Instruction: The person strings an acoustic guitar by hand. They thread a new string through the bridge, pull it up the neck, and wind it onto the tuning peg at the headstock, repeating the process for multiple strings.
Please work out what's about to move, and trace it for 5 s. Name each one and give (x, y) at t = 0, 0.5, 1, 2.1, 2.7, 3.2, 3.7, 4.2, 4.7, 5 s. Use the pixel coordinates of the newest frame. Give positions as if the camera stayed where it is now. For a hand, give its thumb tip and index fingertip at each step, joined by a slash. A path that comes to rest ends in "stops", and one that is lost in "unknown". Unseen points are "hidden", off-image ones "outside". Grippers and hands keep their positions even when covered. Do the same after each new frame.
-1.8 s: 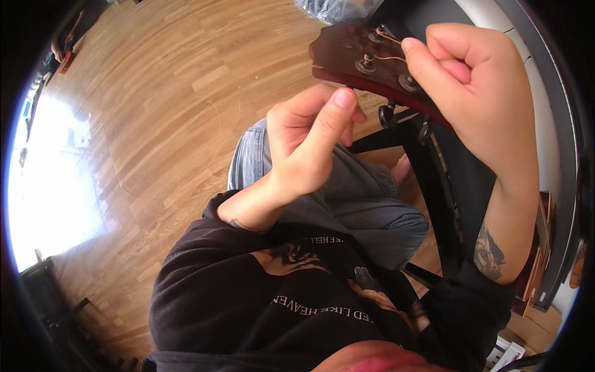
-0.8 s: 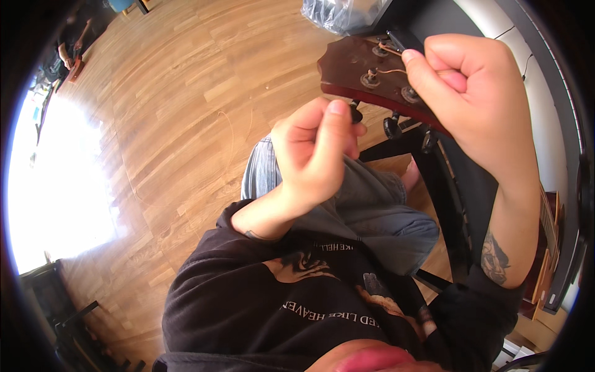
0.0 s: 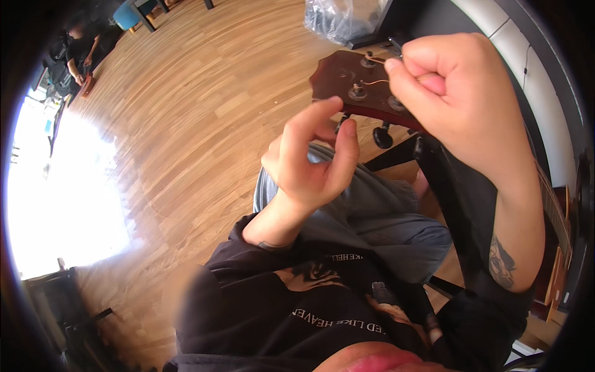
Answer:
left hand: (346, 125)/(332, 108) (332, 121)/(342, 115) (346, 124)/(330, 136) (328, 121)/(333, 136) (330, 121)/(319, 136) (338, 110)/(344, 152) (329, 107)/(345, 134) (329, 120)/(321, 155) (325, 108)/(334, 134) (322, 111)/(319, 138)
right hand: (392, 62)/(448, 91) (393, 64)/(448, 91) (388, 60)/(449, 87) (388, 59)/(448, 88) (389, 61)/(446, 89) (389, 61)/(444, 90) (396, 67)/(447, 91) (389, 63)/(442, 89) (400, 80)/(406, 96) (394, 82)/(408, 87)

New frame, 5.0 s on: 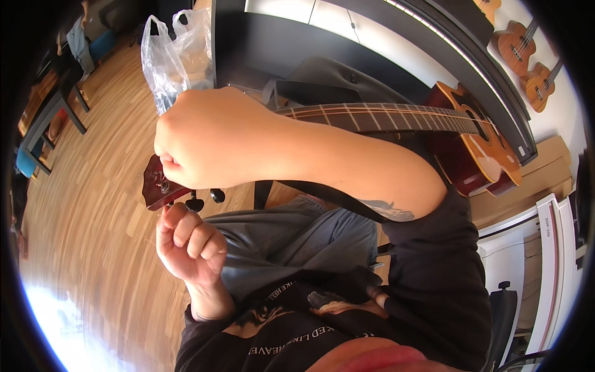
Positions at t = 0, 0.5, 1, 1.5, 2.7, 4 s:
black tuning peg: (169, 206) (179, 200) (188, 194) (184, 199) hidden (177, 205)
left hand: (163, 209)/(167, 230) (188, 194)/(191, 210) (171, 190)/(191, 223) (185, 189)/(188, 216) (180, 190)/(198, 215) (173, 218)/(193, 233)
right hand: (180, 163)/(194, 156) (175, 150)/(207, 145) (173, 143)/(210, 137) (172, 144)/(208, 140) (173, 146)/(208, 143) (175, 146)/(203, 140)

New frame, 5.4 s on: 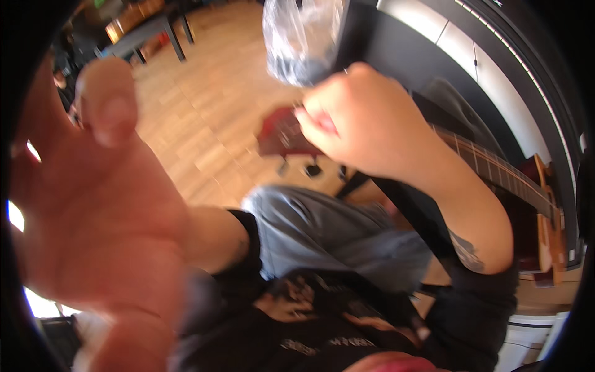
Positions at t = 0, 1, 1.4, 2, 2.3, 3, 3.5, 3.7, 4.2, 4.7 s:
black tuning peg: (283, 168) (283, 168) (283, 168) (283, 168) (276, 103) (280, 105) (283, 107) (277, 110) hidden hidden
bronze guitar string: hidden hidden hidden hidden (278, 31) (279, 55) (286, 51) (282, 52) (279, 52) (287, 46)
left hand: (225, 129)/(218, 123) (153, 130)/(146, 126) (127, 173)/(120, 169) (108, 125)/(94, 119) (273, 103)/(254, 101) (261, 107)/(276, 131) (260, 99)/(285, 131) (278, 100)/(272, 118) (261, 100)/(288, 125) (250, 95)/(288, 124)
right hand: (309, 122)/(325, 127) (315, 141)/(324, 142) (328, 120)/(351, 126) (277, 54)/(345, 58) (287, 14)/(340, 17) (289, 34)/(333, 45) (294, 30)/(342, 40) (290, 30)/(335, 43) (291, 30)/(329, 41) (300, 27)/(326, 41)

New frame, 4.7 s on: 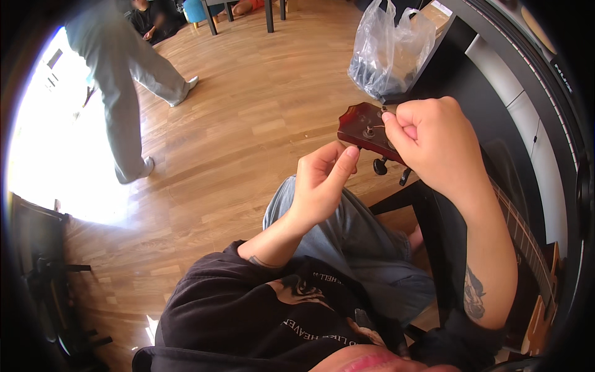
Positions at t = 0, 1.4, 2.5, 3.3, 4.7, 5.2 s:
left hand: (340, 145)/(354, 170) (361, 168)/(364, 180) (340, 145)/(353, 169) (346, 149)/(355, 181) (354, 153)/(360, 164) (354, 152)/(355, 174)
right hand: (394, 119)/(405, 134) (392, 116)/(405, 134) (388, 116)/(406, 134) (392, 117)/(407, 135) (390, 121)/(409, 138) (390, 122)/(414, 143)

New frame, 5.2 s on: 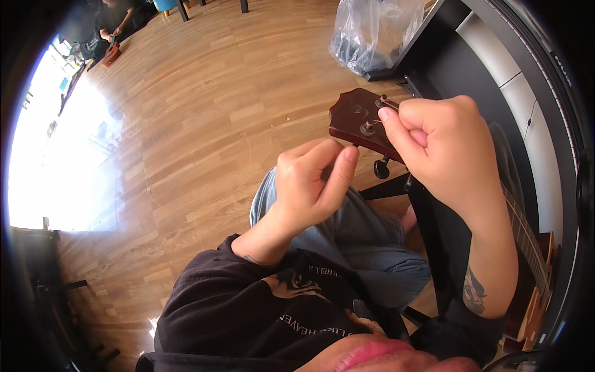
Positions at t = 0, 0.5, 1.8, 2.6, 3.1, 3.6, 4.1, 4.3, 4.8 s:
left hand: (348, 148)/(348, 170) (344, 149)/(344, 164) (338, 143)/(348, 161) (340, 139)/(346, 165) (337, 136)/(358, 155) (342, 161)/(343, 153) (337, 137)/(350, 164) (336, 148)/(335, 172) (342, 142)/(340, 184)
right hand: (392, 113)/(419, 138) (392, 114)/(412, 136) (392, 111)/(414, 135) (387, 107)/(418, 136) (392, 105)/(414, 134) (390, 106)/(409, 132) stops

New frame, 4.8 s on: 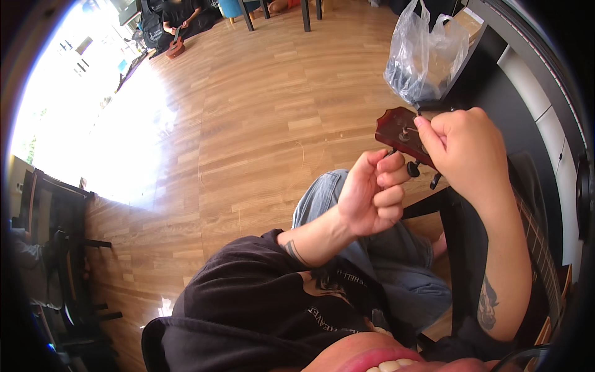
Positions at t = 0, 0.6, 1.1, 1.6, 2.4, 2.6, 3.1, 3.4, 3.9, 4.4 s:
left hand: (385, 150)/(380, 182) (384, 148)/(374, 166) (381, 148)/(375, 164) (389, 148)/(395, 162) (380, 148)/(376, 176) (379, 141)/(388, 163) (380, 142)/(378, 169) (373, 144)/(377, 172) (380, 151)/(374, 169) (380, 143)/(376, 166)
right hand: (424, 122)/(438, 143) (424, 122)/(442, 143) (422, 121)/(441, 144) (425, 122)/(440, 144) (422, 121)/(438, 141) (420, 122)/(436, 139) (423, 131)/(430, 134) (424, 127)/(434, 137) (420, 124)/(434, 144) (420, 122)/(441, 143)

